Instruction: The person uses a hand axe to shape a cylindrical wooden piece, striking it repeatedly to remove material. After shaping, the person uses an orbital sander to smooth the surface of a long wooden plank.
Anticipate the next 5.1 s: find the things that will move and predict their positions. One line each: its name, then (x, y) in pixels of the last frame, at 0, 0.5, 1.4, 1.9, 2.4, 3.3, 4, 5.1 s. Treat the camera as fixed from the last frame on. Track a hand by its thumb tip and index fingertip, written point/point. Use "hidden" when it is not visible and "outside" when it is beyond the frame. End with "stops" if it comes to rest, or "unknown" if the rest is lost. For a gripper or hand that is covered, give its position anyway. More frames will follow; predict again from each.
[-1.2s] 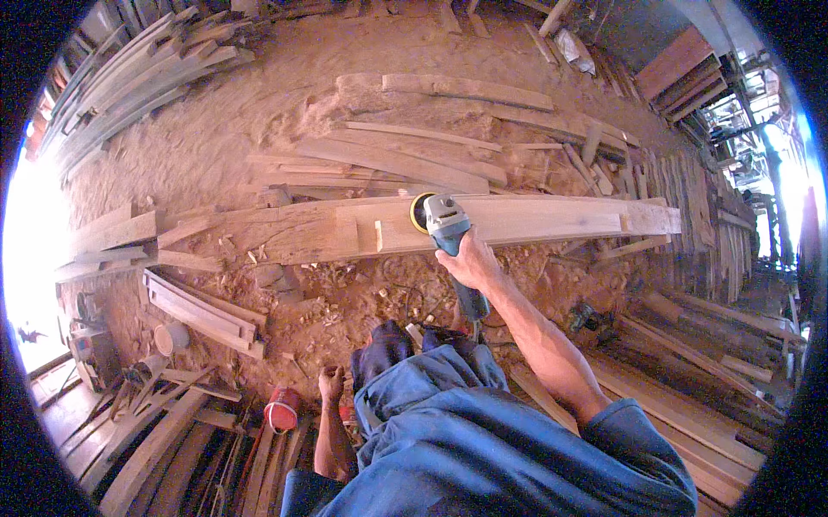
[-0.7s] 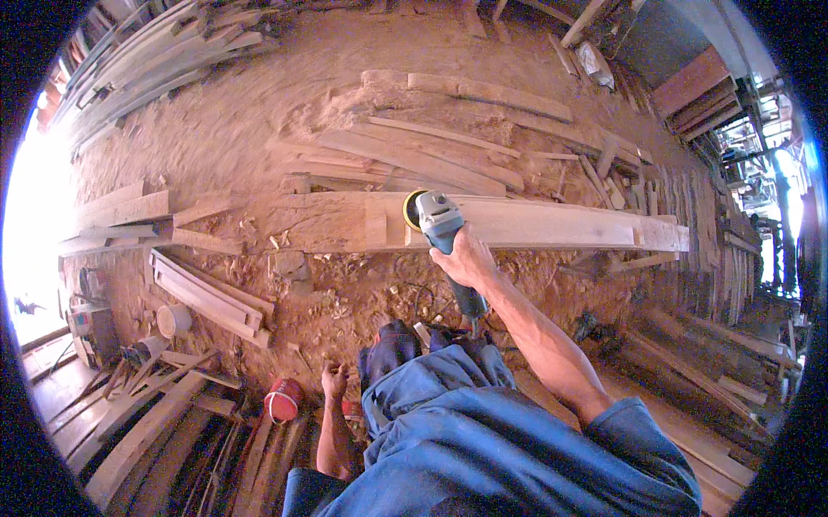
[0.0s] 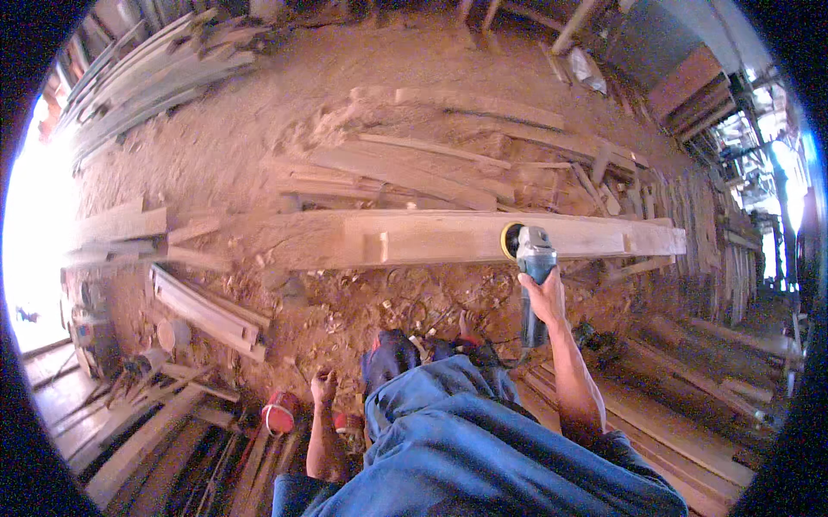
blue and silver sander with yellow disc: (536, 261) (622, 273) (626, 260) (602, 261) (561, 257) (476, 257) (411, 260) (720, 263)
left hand: (333, 372)/(329, 372) (385, 361)/(380, 362) (417, 373)/(408, 377) (419, 369)/(412, 370) (418, 369)/(408, 372) (361, 382)/(355, 385) (345, 389)/(341, 392) (514, 336)/(508, 334)
right hand: (520, 275)/(544, 264) (613, 283)/(628, 281) (620, 269)/(631, 266) (597, 275)/(611, 268) (557, 279)/(573, 260) (471, 282)/(496, 256) (410, 290)/(435, 261) (731, 253)/(718, 249)

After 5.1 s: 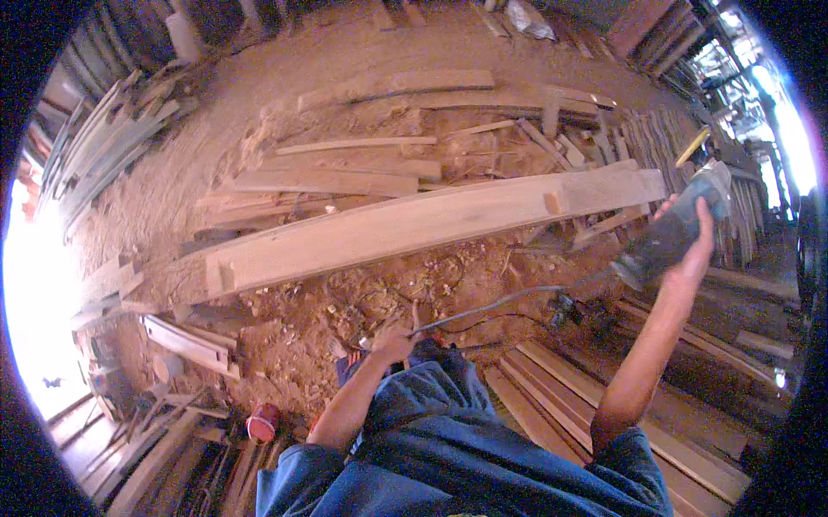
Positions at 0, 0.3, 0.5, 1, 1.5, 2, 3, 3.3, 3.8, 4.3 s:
blue and silver sander with yellow disc: (683, 217) (673, 227) (619, 222) (560, 217) (556, 216) (540, 217) (541, 218) (555, 214) (498, 222) (427, 233)
left hand: (417, 338)/(413, 335) (312, 293)/(314, 295) (336, 287)/(347, 290) (394, 268)/(395, 233) (404, 266)/(416, 232) (404, 272)/(406, 234) (407, 274)/(410, 234) (408, 274)/(414, 231) (380, 279)/(373, 239) (325, 290)/(316, 253)
right hand: (700, 198)/(678, 194) (671, 221)/(667, 220) (607, 233)/(622, 218) (550, 231)/(571, 224) (547, 231)/(567, 224) (531, 233)/(552, 224) (530, 233)/(553, 227) (542, 228)/(564, 225) (488, 240)/(511, 229) (419, 257)/(447, 240)

